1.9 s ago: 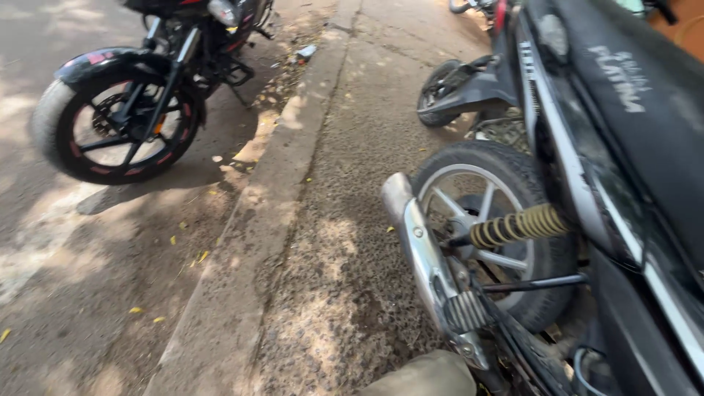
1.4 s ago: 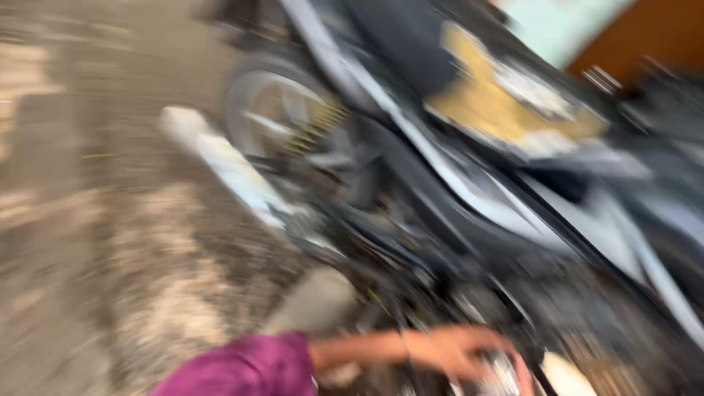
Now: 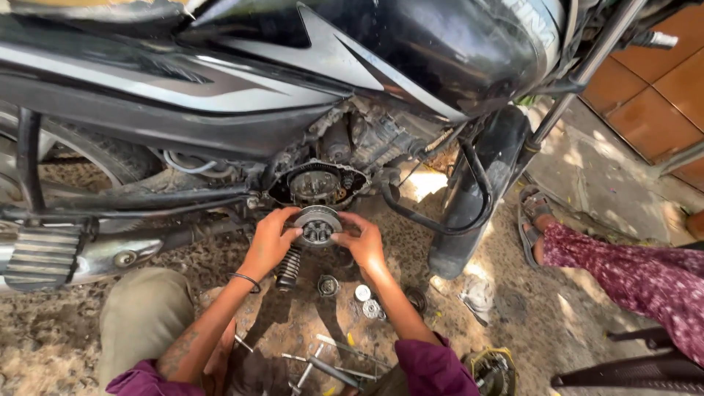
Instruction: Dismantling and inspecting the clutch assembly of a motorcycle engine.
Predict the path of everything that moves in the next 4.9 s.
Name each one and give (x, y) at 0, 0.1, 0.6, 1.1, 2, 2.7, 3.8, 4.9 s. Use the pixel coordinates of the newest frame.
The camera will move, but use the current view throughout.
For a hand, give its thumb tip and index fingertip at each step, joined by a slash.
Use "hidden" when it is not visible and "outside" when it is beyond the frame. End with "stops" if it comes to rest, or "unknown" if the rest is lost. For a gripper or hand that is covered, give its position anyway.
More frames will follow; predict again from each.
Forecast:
silver clutch hub and plate assembly: (317, 225) (316, 225) (319, 200) (321, 197) (315, 196) (318, 195) (295, 190) (316, 192)
left hand: (299, 231)/(298, 211) (298, 232)/(297, 212) (299, 207)/(299, 188) (301, 203)/(301, 186) (297, 203)/(290, 198) (315, 193)/(290, 183) (298, 201)/(272, 180) (326, 193)/(331, 202)
right hand: (334, 237)/(337, 214) (331, 240)/(336, 216) (335, 209)/(341, 192) (336, 204)/(341, 187) (329, 203)/(345, 183) (316, 212)/(341, 199) (303, 210)/(333, 188) (333, 203)/(345, 185)

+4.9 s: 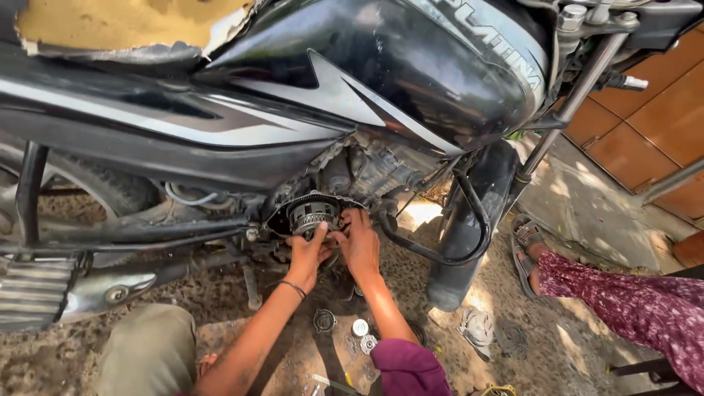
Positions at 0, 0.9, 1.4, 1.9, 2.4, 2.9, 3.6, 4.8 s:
left hand: (325, 225)/(329, 233) (308, 237)/(301, 234) (307, 240)/(313, 241) stops

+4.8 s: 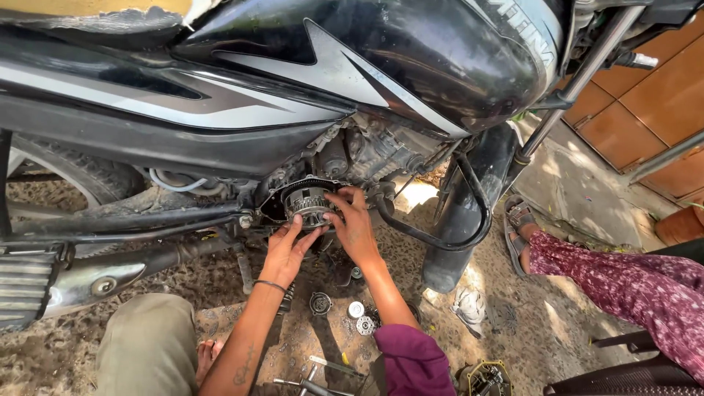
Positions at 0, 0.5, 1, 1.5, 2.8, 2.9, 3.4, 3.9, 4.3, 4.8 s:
left hand: (298, 219)/(308, 220) (300, 220)/(293, 219) (304, 218)/(288, 216) (306, 220)/(288, 215) (297, 218)/(301, 220) (297, 219)/(299, 219) (297, 219)/(297, 217) (296, 218)/(292, 217) (297, 218)/(298, 219) (298, 221)/(298, 222)
right hand: (327, 217)/(326, 197) (329, 217)/(331, 194) (327, 220)/(345, 194) (332, 221)/(341, 214) (325, 219)/(339, 232) (323, 220)/(335, 234) (322, 221)/(338, 220) (316, 220)/(324, 198) stops

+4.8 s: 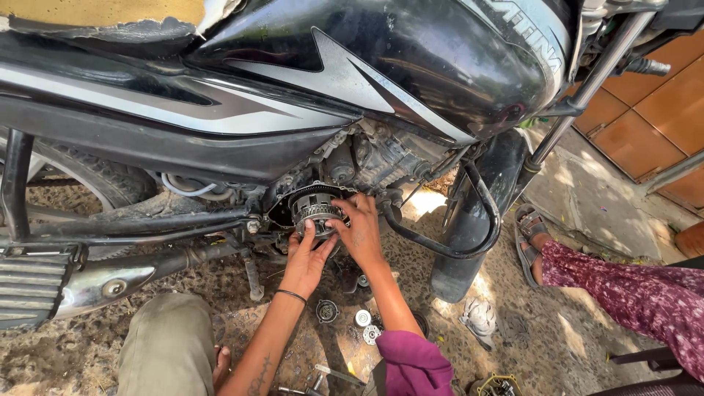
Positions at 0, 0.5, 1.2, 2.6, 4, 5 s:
silver clutch hub and plate assembly: (320, 218) (320, 220) (321, 225) (346, 246) (366, 276) (356, 270)
left hand: (309, 224)/(308, 226) (309, 225)/(308, 226) (310, 229)/(307, 229) (331, 250)/(331, 247) (365, 297)/(358, 238) (352, 291)/(341, 236)
right hand: (327, 225)/(334, 202) (329, 226)/(335, 205) (333, 229)/(335, 208) (356, 254)/(356, 229) (372, 314)/(369, 259) (359, 306)/(357, 251)

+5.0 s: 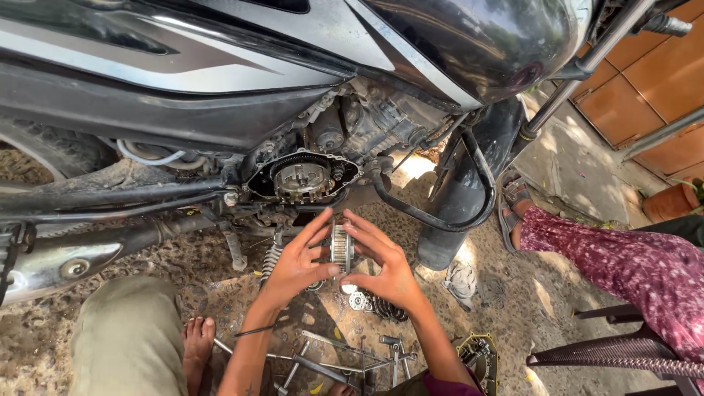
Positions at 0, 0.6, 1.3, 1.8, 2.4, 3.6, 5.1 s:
silver clutch hub and plate assembly: (341, 247) (297, 237) (303, 239) (310, 240) (321, 239) (322, 251) hidden
left hand: (336, 271)/(325, 210) (263, 245)/(295, 223) (270, 251)/(294, 224) (290, 259)/(297, 206) (311, 262)/(305, 209) (306, 277)/(299, 216) unknown
right hand: (343, 286)/(342, 228) (301, 291)/(296, 235) (305, 285)/(310, 242) (315, 277)/(324, 241) (332, 277)/(337, 241) (344, 288)/(340, 222) unknown

